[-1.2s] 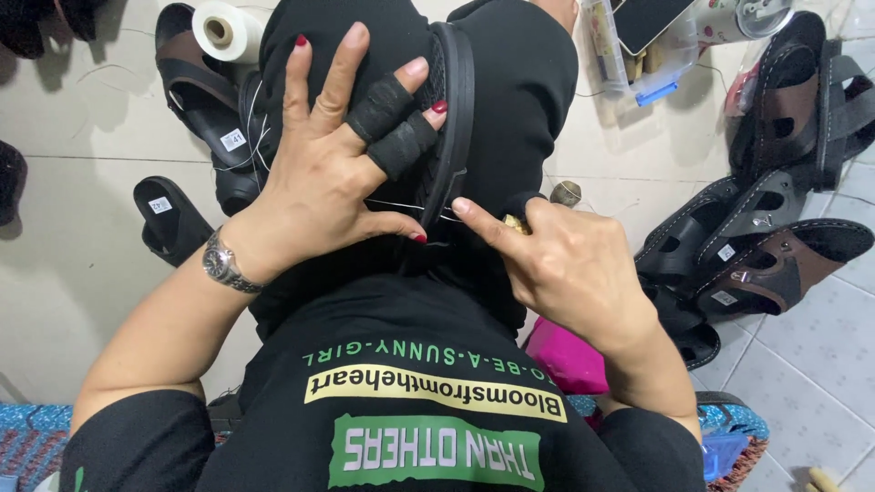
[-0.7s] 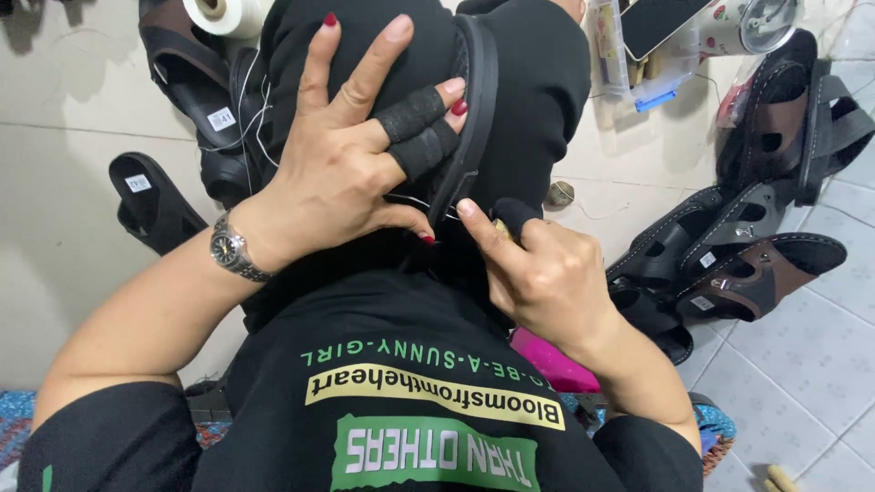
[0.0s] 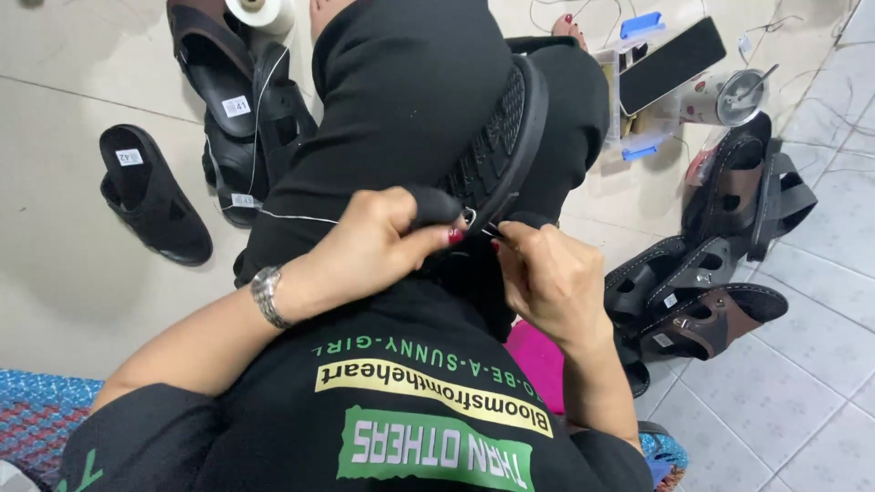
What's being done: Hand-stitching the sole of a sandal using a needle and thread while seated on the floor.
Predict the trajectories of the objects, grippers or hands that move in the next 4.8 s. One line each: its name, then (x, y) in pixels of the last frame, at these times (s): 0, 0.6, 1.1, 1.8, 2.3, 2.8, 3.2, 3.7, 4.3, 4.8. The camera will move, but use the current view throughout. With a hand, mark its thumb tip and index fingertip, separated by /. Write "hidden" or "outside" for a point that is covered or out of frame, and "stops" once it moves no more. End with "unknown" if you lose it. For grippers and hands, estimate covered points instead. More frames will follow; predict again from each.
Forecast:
black sandal with treaded sole: (506, 148) (500, 165) (513, 183) (530, 170) (556, 184) (556, 184) (536, 183) (519, 181) (504, 166) (501, 167)
brass-handled stitching awl: (500, 236) (548, 285) (505, 280) (602, 257) (601, 205) (551, 259) (546, 259) (530, 265) (506, 248) (573, 298)
white stitching thread: (468, 217) (477, 233) (477, 232) (515, 244) (513, 225) (495, 243) (495, 248) (478, 251) (480, 237) (496, 239)
left hand: (452, 236)/(448, 224) (453, 259)/(449, 175) (464, 249)/(471, 198) (452, 251)/(417, 232) (445, 272)/(389, 276) (429, 249)/(446, 158) (463, 262)/(516, 163) (484, 273)/(511, 178) (435, 262)/(461, 246) (482, 257)/(467, 217)
right hand: (502, 240)/(502, 223) (507, 276)/(521, 253) (516, 258)/(508, 241) (596, 279)/(607, 235) (583, 187)/(584, 198) (537, 268)/(523, 232) (535, 268)/(516, 233) (525, 281)/(503, 241) (511, 248)/(513, 231) (568, 311)/(537, 262)

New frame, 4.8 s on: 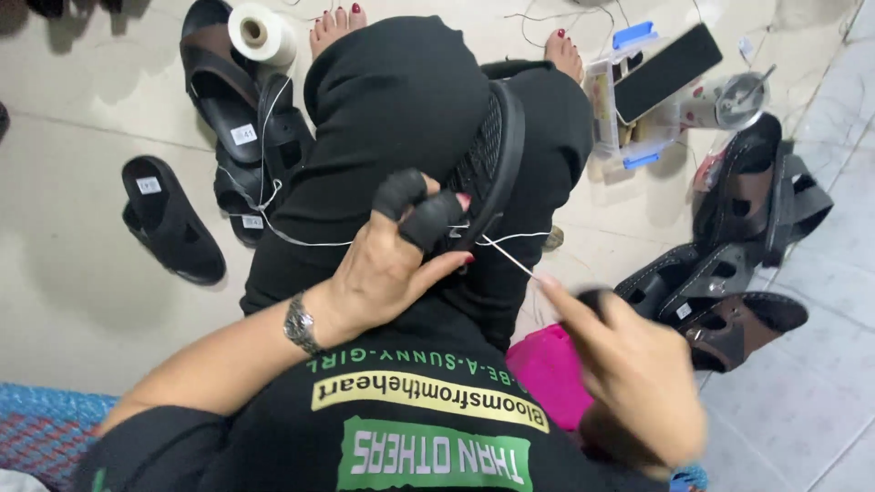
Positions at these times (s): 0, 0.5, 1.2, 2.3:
brass-handled stitching awl: (567, 301) (551, 271) (822, 384) (655, 219)
left hand: (473, 259)/(456, 219) (486, 264)/(454, 225) (206, 120)/(185, 144) (273, 198)/(253, 218)
right hand: (563, 314)/(529, 264) (521, 300)/(517, 287) (874, 410)/(863, 407) (613, 223)/(623, 206)

